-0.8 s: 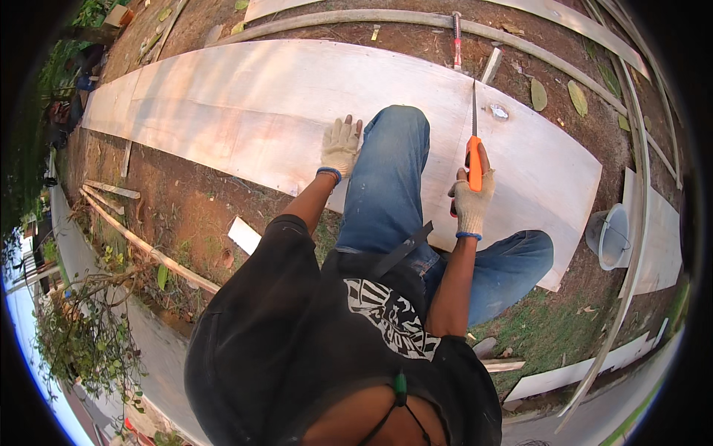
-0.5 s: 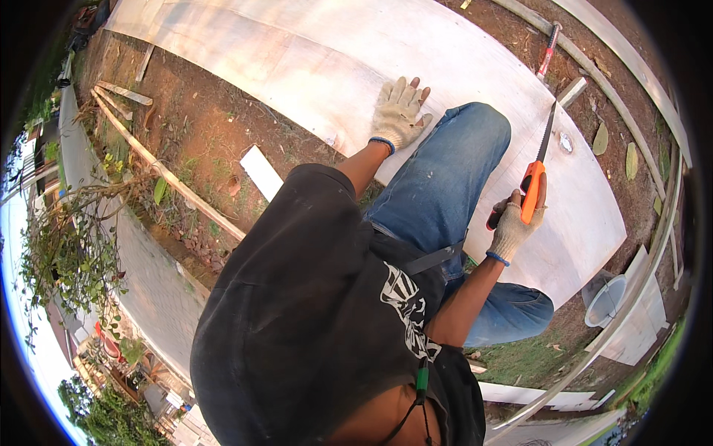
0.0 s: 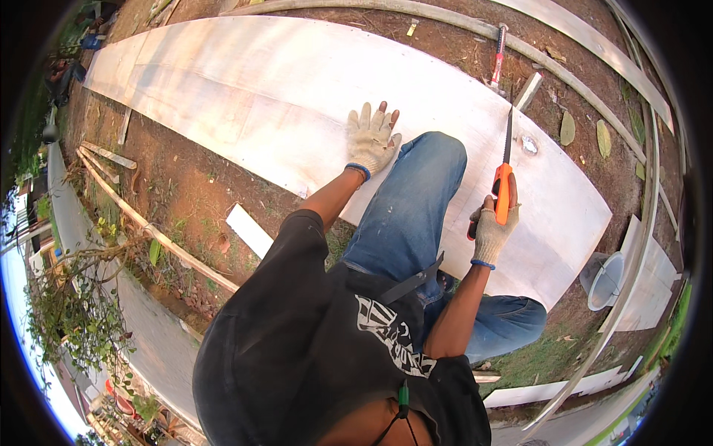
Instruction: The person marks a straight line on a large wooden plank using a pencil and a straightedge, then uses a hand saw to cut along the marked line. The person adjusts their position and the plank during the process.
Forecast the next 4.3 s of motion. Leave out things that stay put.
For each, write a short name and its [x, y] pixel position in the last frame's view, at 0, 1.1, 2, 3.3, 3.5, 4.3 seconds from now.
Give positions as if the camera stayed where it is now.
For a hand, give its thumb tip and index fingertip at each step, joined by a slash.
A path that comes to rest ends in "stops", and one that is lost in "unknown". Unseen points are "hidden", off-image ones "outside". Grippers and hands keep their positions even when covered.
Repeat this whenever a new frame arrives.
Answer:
hand saw with orange handle: [506, 166] [500, 146] [477, 212] [464, 226] [510, 134] [513, 133]
left hand: [397, 134]/[393, 108] [455, 70]/[445, 71] [453, 66]/[438, 63] [448, 64]/[433, 62] [459, 70]/[443, 67] [456, 67]/[440, 64]
right hand: [489, 202]/[506, 180] [483, 183]/[501, 162] [458, 236]/[478, 216] [447, 247]/[465, 224] [484, 168]/[502, 151] [481, 172]/[496, 153]

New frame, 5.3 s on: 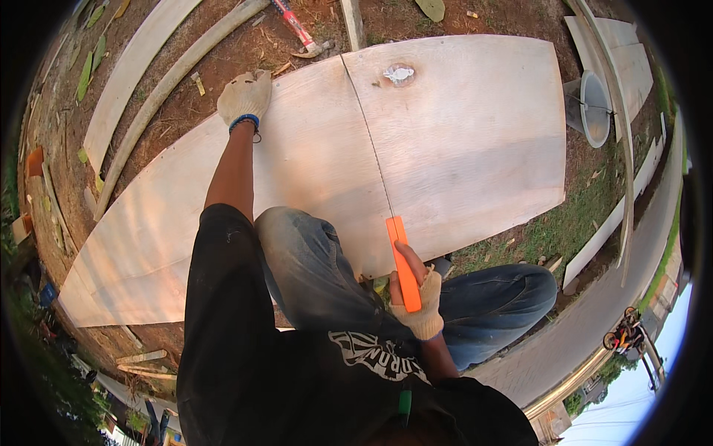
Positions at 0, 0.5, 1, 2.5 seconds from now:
hand saw with orange handle: [393, 217] [401, 212] [375, 119] [411, 208]
left hand: [265, 71]/[254, 82] [264, 72]/[252, 82] [273, 67]/[260, 78] [264, 67]/[246, 65]
right hand: [394, 245]/[394, 213] [397, 249]/[398, 214] [384, 179]/[383, 144] [414, 270]/[423, 228]

